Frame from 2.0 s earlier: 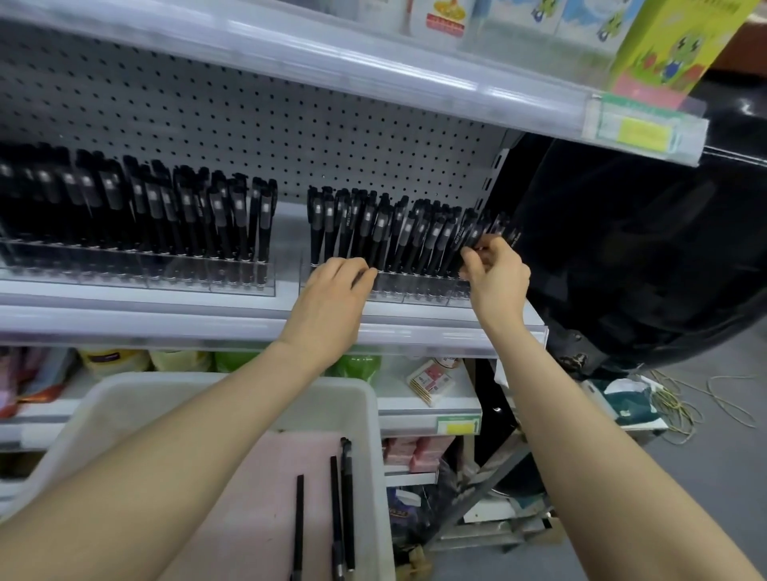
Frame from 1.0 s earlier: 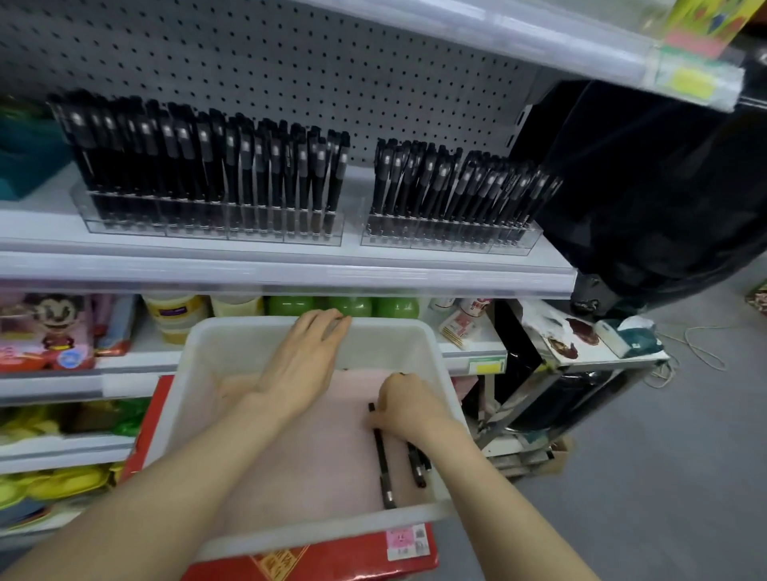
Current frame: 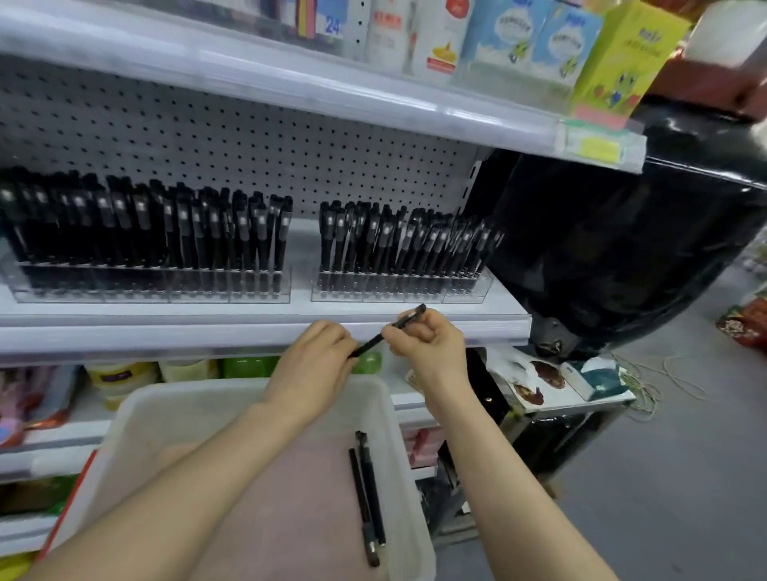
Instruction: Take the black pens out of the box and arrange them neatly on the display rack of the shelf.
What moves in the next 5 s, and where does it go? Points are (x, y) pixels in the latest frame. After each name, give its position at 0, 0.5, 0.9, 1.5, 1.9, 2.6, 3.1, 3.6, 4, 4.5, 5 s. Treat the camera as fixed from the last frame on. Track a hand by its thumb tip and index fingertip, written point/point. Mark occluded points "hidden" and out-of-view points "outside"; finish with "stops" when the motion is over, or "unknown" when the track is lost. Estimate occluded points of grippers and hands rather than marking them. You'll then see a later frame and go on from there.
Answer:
black pen: (387, 332) (506, 237) (472, 247) hidden hidden hidden hidden hidden hidden hidden hidden
black pen: hidden hidden hidden hidden hidden (343, 437) (418, 338) (503, 246) (479, 250) hidden hidden
left hand: (354, 364)/(353, 352) (359, 304)/(369, 271) (353, 308)/(367, 274) (334, 353)/(349, 327) (276, 410)/(292, 377) (270, 417)/(290, 382) (338, 334)/(359, 309) (358, 305)/(373, 274) (357, 305)/(373, 275) (343, 330)/(361, 299) (268, 396)/(289, 367)
right hand: (385, 333)/(401, 332) (509, 230)/(503, 238) (463, 251)/(465, 261) (442, 303)/(443, 289) (362, 408)/(355, 397) (345, 442)/(346, 418) (419, 310)/(425, 322) (513, 227)/(514, 242) (477, 245)/(477, 251) (464, 277)/(468, 273) (337, 423)/(335, 420)

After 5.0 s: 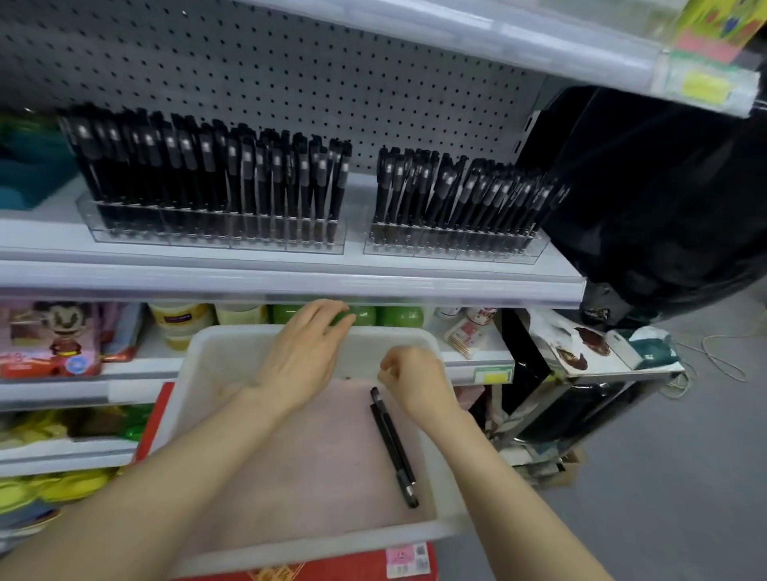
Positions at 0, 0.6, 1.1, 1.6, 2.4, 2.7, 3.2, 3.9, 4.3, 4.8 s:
black pen: (394, 435) (387, 429) (497, 274) (580, 191) (556, 206) hidden hidden hidden hidden hidden
black pen: (393, 455) (393, 455) (393, 455) (393, 455) (393, 455) (393, 455) (389, 458) (404, 343) (488, 269) (590, 191)
left hand: (322, 343)/(342, 316) (310, 364)/(332, 329) (388, 280)/(410, 251) (409, 256)/(426, 226) (409, 260)/(428, 227) (386, 300)/(407, 272) (312, 366)/(334, 331) (379, 346)/(386, 342) (426, 299)/(437, 283) (421, 260)/(437, 228)
right hand: (387, 372)/(384, 370) (383, 405)/(384, 402) (495, 251)/(498, 254) (586, 175)/(582, 175) (549, 211)/(548, 210) (520, 254)/(523, 242) (384, 421)/(390, 414) (418, 334)/(412, 339) (489, 264)/(511, 249) (598, 176)/(598, 183)

